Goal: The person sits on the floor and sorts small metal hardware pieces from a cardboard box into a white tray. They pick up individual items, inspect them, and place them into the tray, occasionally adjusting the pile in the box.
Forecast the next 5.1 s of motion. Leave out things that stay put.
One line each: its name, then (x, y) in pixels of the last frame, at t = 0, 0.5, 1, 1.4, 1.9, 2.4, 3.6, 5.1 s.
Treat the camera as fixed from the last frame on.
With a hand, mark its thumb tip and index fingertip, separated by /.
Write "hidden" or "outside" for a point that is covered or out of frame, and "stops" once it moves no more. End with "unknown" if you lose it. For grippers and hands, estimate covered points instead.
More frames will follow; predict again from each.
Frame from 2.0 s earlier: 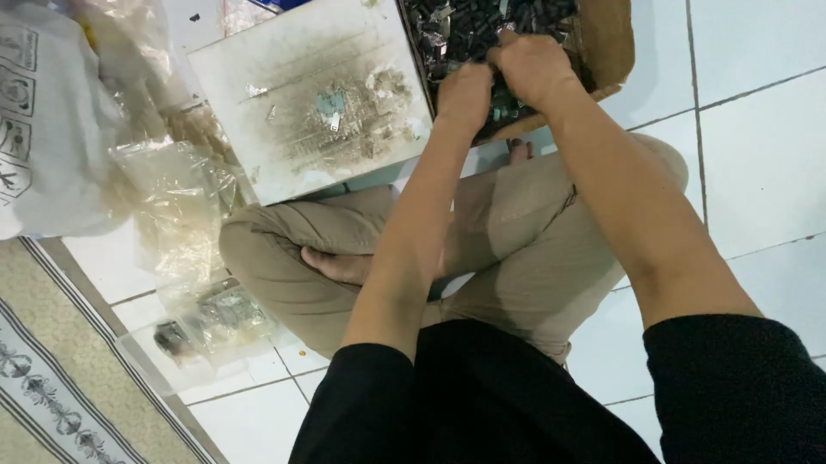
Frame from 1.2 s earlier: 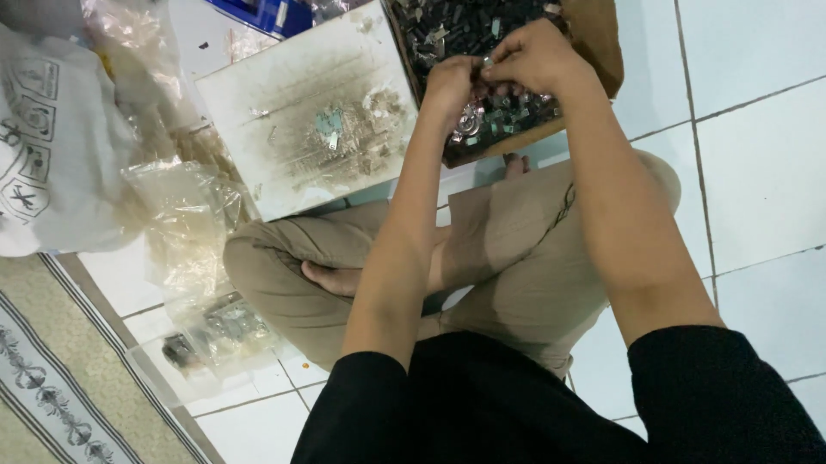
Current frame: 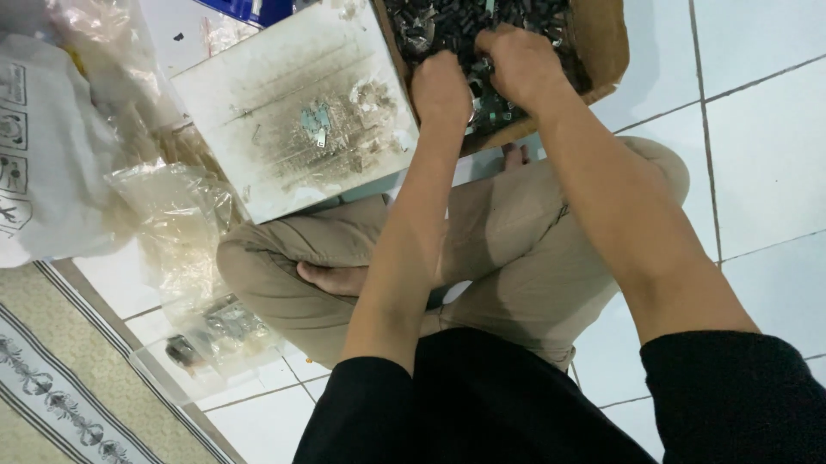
first bunch of small silver metal plates: hidden hidden hidden hidden hidden hidden (463, 6) (305, 121)
left hand: (444, 78)/(455, 85) (445, 82)/(453, 74) (422, 47)/(405, 10) (422, 44)/(417, 0) (468, 53)/(475, 39) (456, 51)/(464, 46) (464, 9)/(471, 16) (442, 124)/(448, 119)
right hand: (508, 69)/(484, 52) (501, 59)/(470, 52) (505, 17)/(508, 16) (502, 12)/(503, 18) outside/(513, 5) outside/(514, 10) outside (534, 77)/(535, 60)

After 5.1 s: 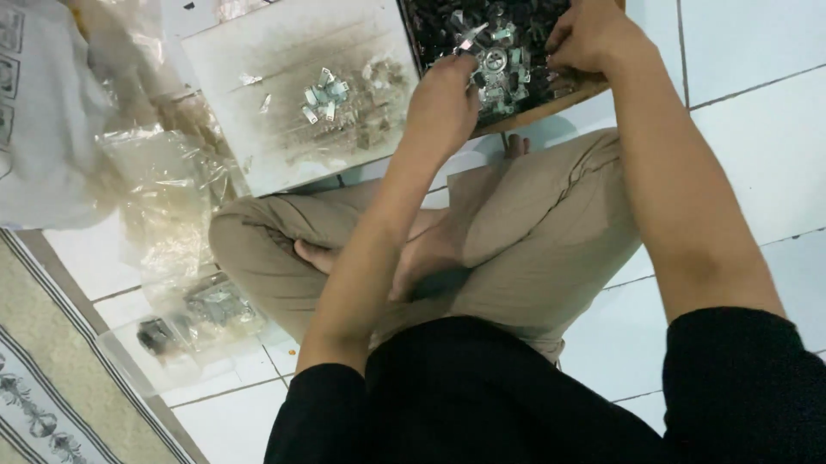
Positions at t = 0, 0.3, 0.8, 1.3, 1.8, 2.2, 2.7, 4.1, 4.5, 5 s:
left hand: (463, 92)/(470, 88) (483, 69)/(500, 48) (481, 65)/(492, 72) (459, 72)/(467, 58) (474, 72)/(483, 70) (462, 60)/(476, 52) (479, 30)/(493, 43) (470, 23)/(478, 24) (483, 30)/(491, 28) (484, 45)/(494, 45)
right hand: (547, 63)/(549, 48) (529, 52)/(513, 35) (526, 47)/(503, 38) (518, 28)/(517, 23) (524, 56)/(516, 49) (514, 60)/(516, 51) (501, 41)/(514, 58) (515, 41)/(513, 19) (505, 29)/(514, 31) (538, 23)/(533, 15)

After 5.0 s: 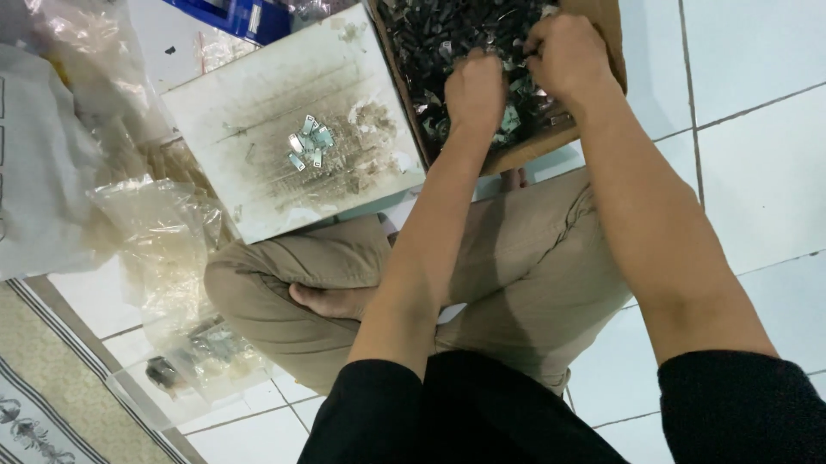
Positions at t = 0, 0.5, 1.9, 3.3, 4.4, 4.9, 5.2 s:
second bunch of small silver metal plates: hidden (480, 60) (484, 68) (301, 140) hidden hidden hidden
third bunch of small silver metal plates: hidden hidden hidden hidden hidden (476, 76) (444, 53)
left hand: (478, 80)/(488, 80) (478, 65)/(479, 68) (476, 51)/(494, 49) (420, 141)/(430, 131) (442, 106)/(459, 105) (471, 80)/(472, 80) (452, 58)/(442, 45)
right hand: (534, 58)/(529, 48) (508, 70)/(523, 68) (496, 55)/(495, 48) (498, 122)/(487, 115) (514, 65)/(510, 55) (487, 83)/(487, 73) (494, 64)/(499, 49)

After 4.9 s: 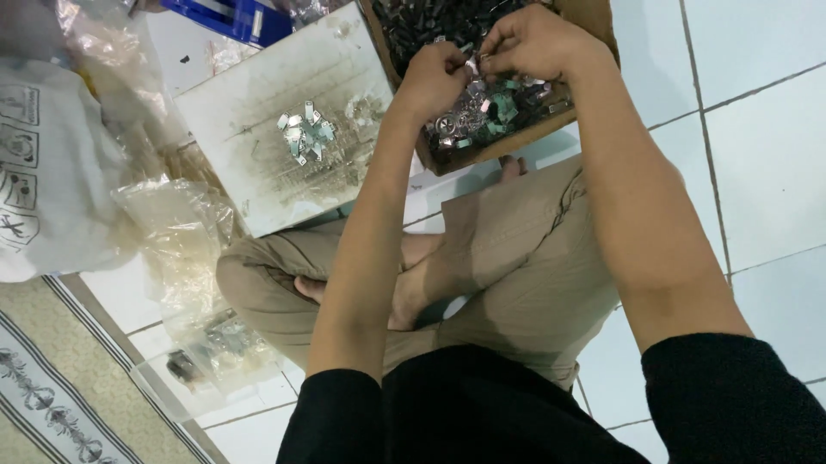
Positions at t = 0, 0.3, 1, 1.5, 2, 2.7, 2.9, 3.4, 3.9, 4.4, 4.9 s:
third bunch of small silver metal plates: (471, 64) (439, 44) hidden hidden (473, 82) hidden hidden hidden hidden (446, 36) (450, 54)
left hand: (466, 69)/(468, 69) (447, 48)/(437, 37) (442, 92)/(454, 97) (442, 84)/(454, 67) (451, 50)/(474, 65) (455, 100)/(465, 102) (453, 92)/(464, 88) (477, 90)/(463, 93) (438, 54)/(446, 59) (452, 36)/(457, 46) (443, 28)/(450, 26)
right hand: (481, 69)/(482, 60) (488, 51)/(492, 36) (497, 90)/(483, 67) (506, 80)/(498, 86) (467, 72)/(469, 75) (512, 70)/(511, 56) (526, 61)/(494, 55) (504, 48)/(501, 49) (483, 52)/(472, 60) (494, 24)/(496, 15) (455, 38)/(454, 26)

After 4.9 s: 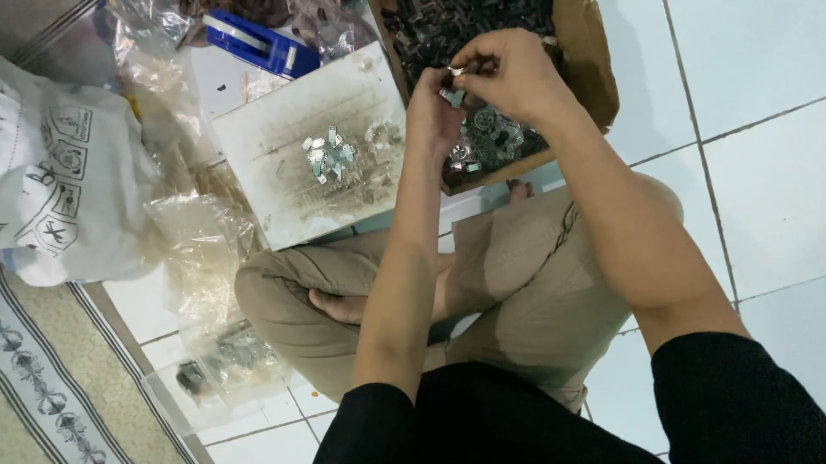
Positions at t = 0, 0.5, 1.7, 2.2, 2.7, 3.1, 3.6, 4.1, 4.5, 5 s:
third bunch of small silver metal plates: (453, 93) (351, 129) hidden hidden hidden hidden hidden hidden hidden hidden
fourth bunch of small silver metal plates: hidden hidden hidden hidden hidden hidden (454, 56) (472, 50) (453, 65) (435, 84)
left hand: (447, 70)/(453, 68) (346, 119)/(360, 123) (314, 156)/(318, 142) (447, 80)/(451, 81) (446, 79)/(451, 84) (450, 73)/(460, 74) (451, 57)/(453, 43) (461, 50)/(468, 50) (443, 46)/(446, 58) (432, 57)/(452, 50)
right hand: (456, 80)/(456, 69) (469, 71)/(470, 61) (486, 79)/(493, 68) (491, 82)/(473, 65) (503, 53)/(508, 55) (483, 56)/(487, 55) (502, 77)/(479, 71) (470, 46)/(477, 56) (458, 54)/(457, 47) (459, 32)/(445, 41)

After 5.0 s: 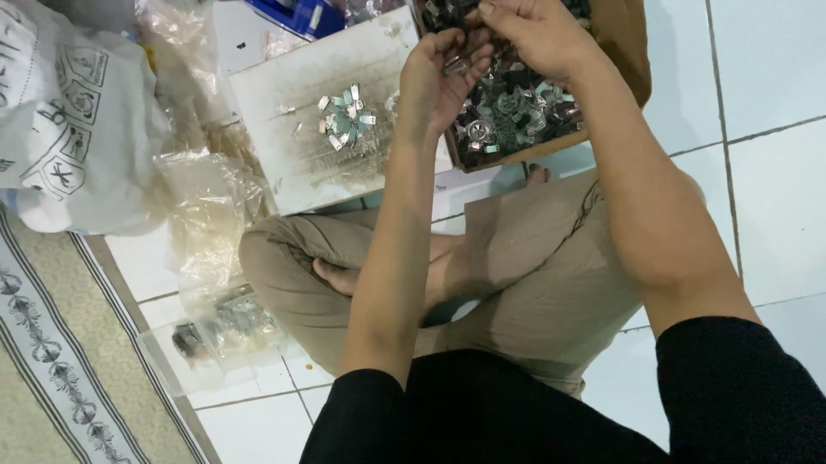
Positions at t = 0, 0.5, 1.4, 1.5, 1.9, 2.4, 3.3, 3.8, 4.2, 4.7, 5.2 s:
fourth bunch of small silver metal plates: (454, 64) (462, 67) (333, 98) hidden hidden hidden hidden hidden hidden hidden hidden
left hand: (454, 37)/(474, 32) (453, 44)/(462, 42) (327, 110)/(325, 81) (327, 122)/(318, 87) (358, 132)/(291, 94) (366, 114)/(342, 90) (452, 46)/(456, 41) (455, 55)/(459, 64) (453, 55)/(460, 54) (454, 44)/(463, 37) (453, 38)/(464, 31)
right hand: (483, 11)/(468, 20) (475, 45)/(476, 36) (398, 95)/(398, 80) (399, 91)/(396, 67) (350, 131)/(338, 67) (509, 37)/(502, 18) (502, 64)/(510, 61) (506, 80)/(494, 78) (467, 97)/(493, 90) (502, 84)/(502, 74) (460, 113)/(460, 88)

